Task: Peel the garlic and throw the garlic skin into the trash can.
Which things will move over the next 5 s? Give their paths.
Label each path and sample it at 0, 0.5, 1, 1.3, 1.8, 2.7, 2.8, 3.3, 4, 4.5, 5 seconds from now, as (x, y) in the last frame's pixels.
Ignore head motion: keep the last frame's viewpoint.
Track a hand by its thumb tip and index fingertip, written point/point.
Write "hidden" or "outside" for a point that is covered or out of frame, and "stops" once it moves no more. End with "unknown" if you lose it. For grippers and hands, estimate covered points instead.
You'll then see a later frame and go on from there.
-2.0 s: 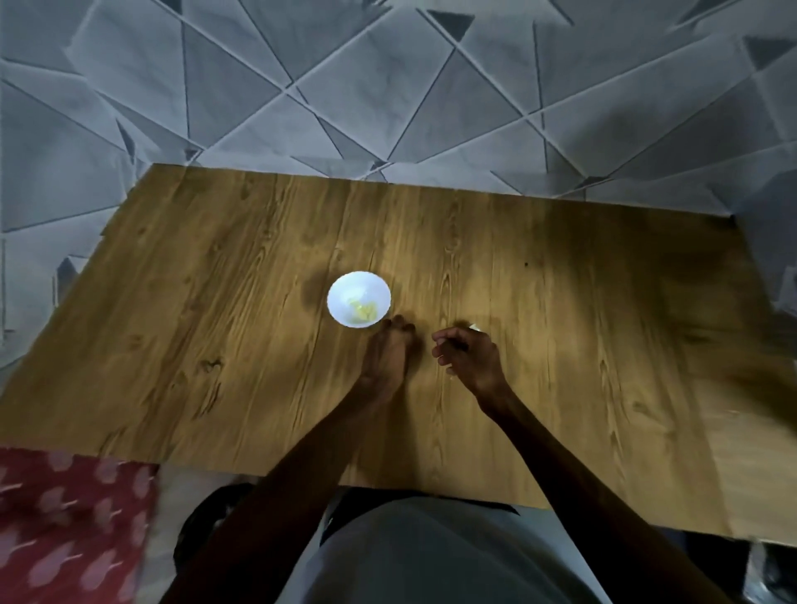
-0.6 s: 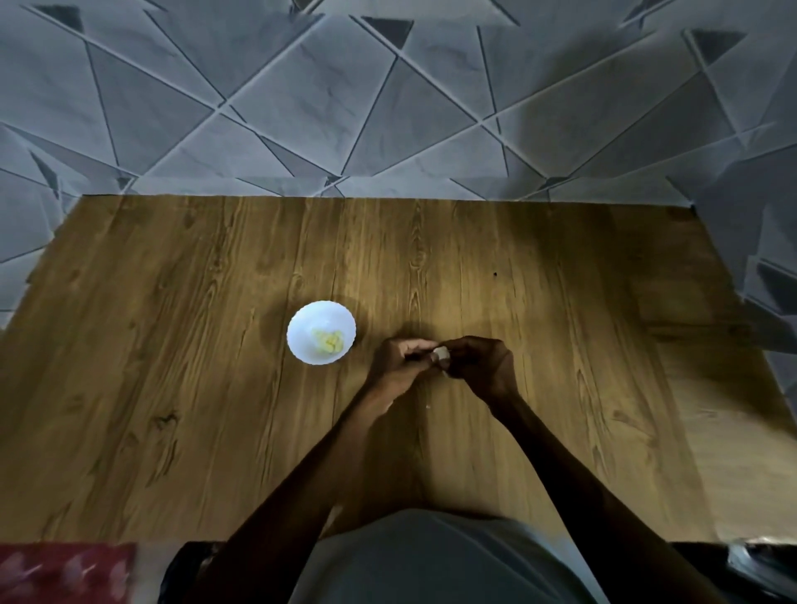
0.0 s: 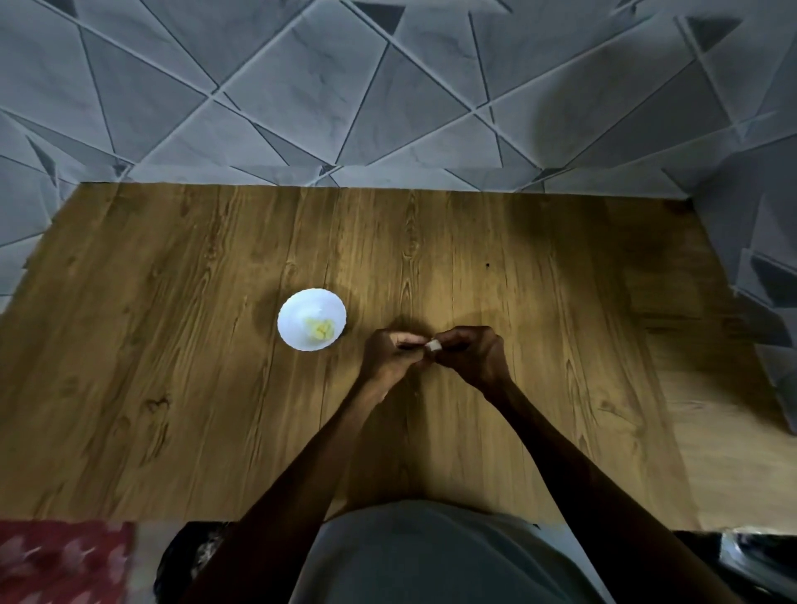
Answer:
garlic clove: hidden (412, 354) (419, 368) (418, 378) (413, 376) hidden hidden hidden (406, 381) (404, 395) (401, 394)
left hand: (428, 352)/(427, 340) (413, 356)/(414, 347) (411, 379)/(415, 372) (418, 387)/(417, 380) (403, 379)/(410, 375) (387, 366)/(393, 358) (388, 367)/(393, 359) (387, 372)/(394, 355) (390, 393)/(397, 385) (398, 400)/(402, 394) (393, 397)/(404, 391)
right hand: (433, 348)/(435, 342) (441, 345)/(437, 345) (423, 371)/(424, 366) (425, 381)/(423, 377) (425, 375)/(421, 379) (436, 381)/(436, 357) (434, 384)/(434, 368) (426, 387)/(417, 359) (426, 384)/(414, 378) (419, 392)/(416, 394) (413, 392)/(406, 395)

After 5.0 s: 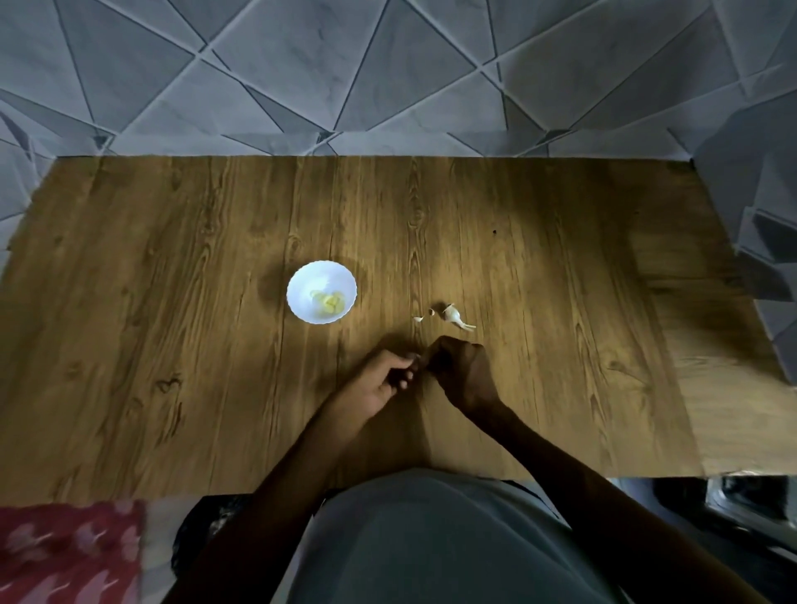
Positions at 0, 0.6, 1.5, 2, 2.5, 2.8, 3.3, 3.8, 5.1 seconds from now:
garlic clove: (417, 362) (430, 370) (426, 363) (424, 364) (426, 363) (421, 364) (429, 360) (421, 365) (436, 349)
right hand: (429, 359)/(423, 362) (444, 368)/(439, 365) (435, 359)/(429, 357) (442, 364)/(435, 358) (433, 362)/(431, 358) (429, 362)/(423, 357) (438, 361)/(435, 354) (427, 364)/(425, 355) (442, 356)/(436, 357)

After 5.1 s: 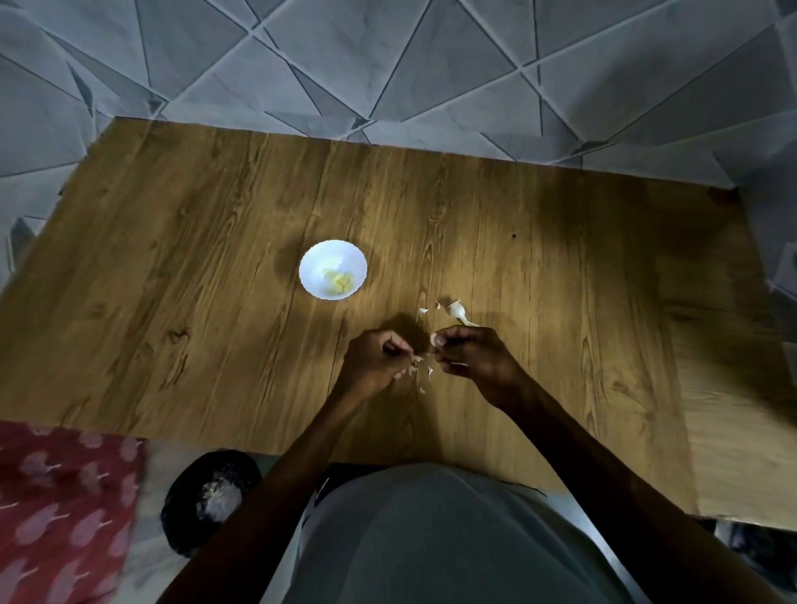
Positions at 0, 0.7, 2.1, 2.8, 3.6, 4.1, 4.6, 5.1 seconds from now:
left hand: (411, 357)/(412, 355) (424, 346)/(422, 339) (423, 351)/(423, 342) (423, 340)/(428, 328) (428, 337)/(427, 328) (426, 345)/(426, 329) (424, 345)/(423, 333) (420, 347)/(422, 335)
right hand: (439, 346)/(433, 346) (430, 357)/(422, 355) (425, 352)/(431, 343) (436, 338)/(446, 325) (432, 342)/(440, 322) (438, 340)/(437, 323) (435, 339)/(433, 325) (431, 341)/(431, 329)

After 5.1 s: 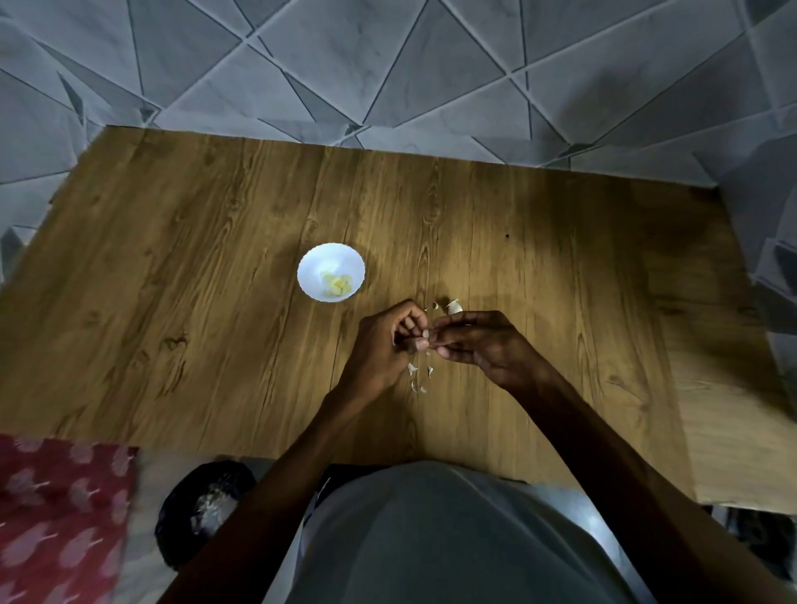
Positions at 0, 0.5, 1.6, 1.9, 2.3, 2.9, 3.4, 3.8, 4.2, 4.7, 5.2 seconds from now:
garlic clove: (426, 333) (428, 334) (433, 329) (435, 329) (432, 334) (429, 326) (429, 318) (431, 314) (431, 308) (441, 312) (443, 309)
left hand: (422, 345)/(424, 333) (424, 344)/(420, 338) (424, 342)/(417, 341) (415, 335)/(425, 330) (428, 330)/(430, 326) (416, 331)/(422, 328) (423, 320)/(424, 319) (435, 319)/(427, 313) (434, 313)/(424, 309) (440, 316)/(435, 313) (444, 314)/(439, 313)
right hand: (433, 338)/(432, 327) (437, 338)/(434, 328) (443, 335)/(438, 322) (446, 340)/(436, 326) (439, 339)/(430, 332) (434, 335)/(430, 320) (432, 327)/(430, 312) (435, 322)/(433, 306) (434, 316)/(429, 303) (441, 318)/(439, 305) (444, 315)/(441, 303)

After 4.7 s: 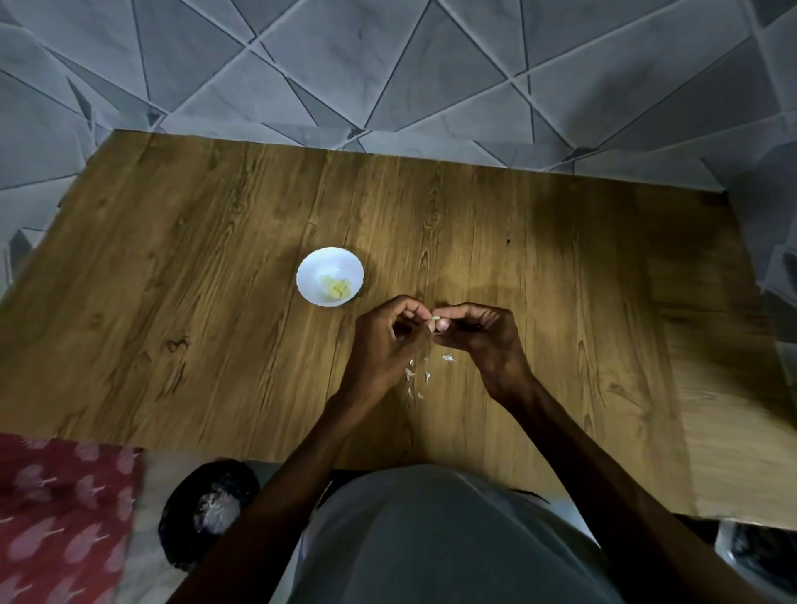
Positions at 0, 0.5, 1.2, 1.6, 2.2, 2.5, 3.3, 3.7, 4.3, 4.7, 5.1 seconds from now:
garlic clove: (436, 319) (438, 316) (430, 316) (435, 318) (435, 310) (430, 310) (405, 313) (417, 329) (387, 338) (372, 332) (372, 332)
left hand: (434, 323)/(430, 320) (438, 321)/(433, 319) (425, 317)/(429, 314) (431, 320)/(429, 320) (427, 318)/(430, 310) (423, 320)/(427, 315) (400, 318)/(402, 318) (395, 355)/(396, 350) (359, 358)/(361, 353) (348, 346)/(351, 348) (337, 349)/(343, 348)
right hand: (436, 325)/(434, 311) (439, 322)/(436, 310) (435, 318)/(432, 312) (444, 321)/(435, 315) (442, 320)/(438, 303) (435, 313)/(432, 303) (413, 315)/(412, 309) (424, 331)/(423, 328) (388, 340)/(393, 336) (394, 321)/(383, 321) (370, 377)/(368, 375)

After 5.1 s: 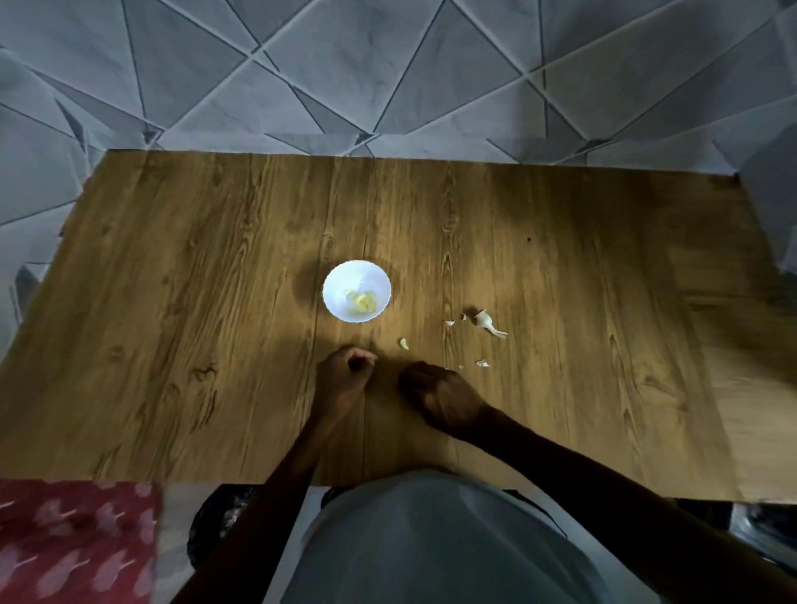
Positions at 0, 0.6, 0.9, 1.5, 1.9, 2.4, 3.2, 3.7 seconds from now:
garlic skin scraps: hidden hidden hidden (442, 379) (434, 396) (368, 398) (371, 405) (373, 409)
left hand: (370, 364)/(376, 363) (403, 372)/(412, 370) (401, 375)/(408, 373) (408, 364)/(433, 365) (436, 375)/(440, 376) (368, 375)/(382, 359) (372, 382)/(386, 364) (373, 387)/(387, 370)
right hand: (409, 391)/(405, 389) (458, 405)/(458, 379) (455, 408)/(447, 387) (439, 377)/(430, 381) (443, 380)/(432, 383) (486, 375)/(473, 376) (438, 404)/(430, 388) (429, 387)/(421, 380)

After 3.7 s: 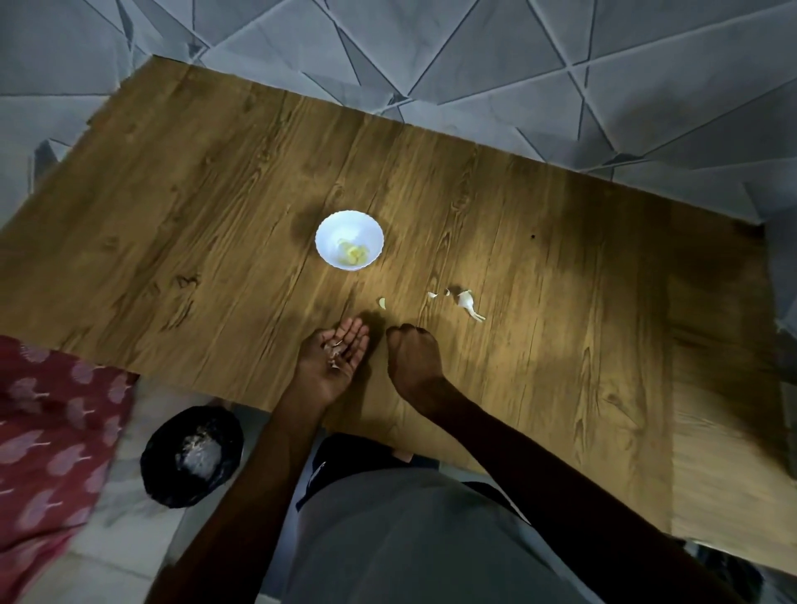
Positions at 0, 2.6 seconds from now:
garlic skin scraps: (335, 354) (25, 482)
left hand: (340, 334)/(357, 320) (40, 498)/(56, 485)
right hand: (393, 346)/(388, 339) (78, 484)/(62, 479)

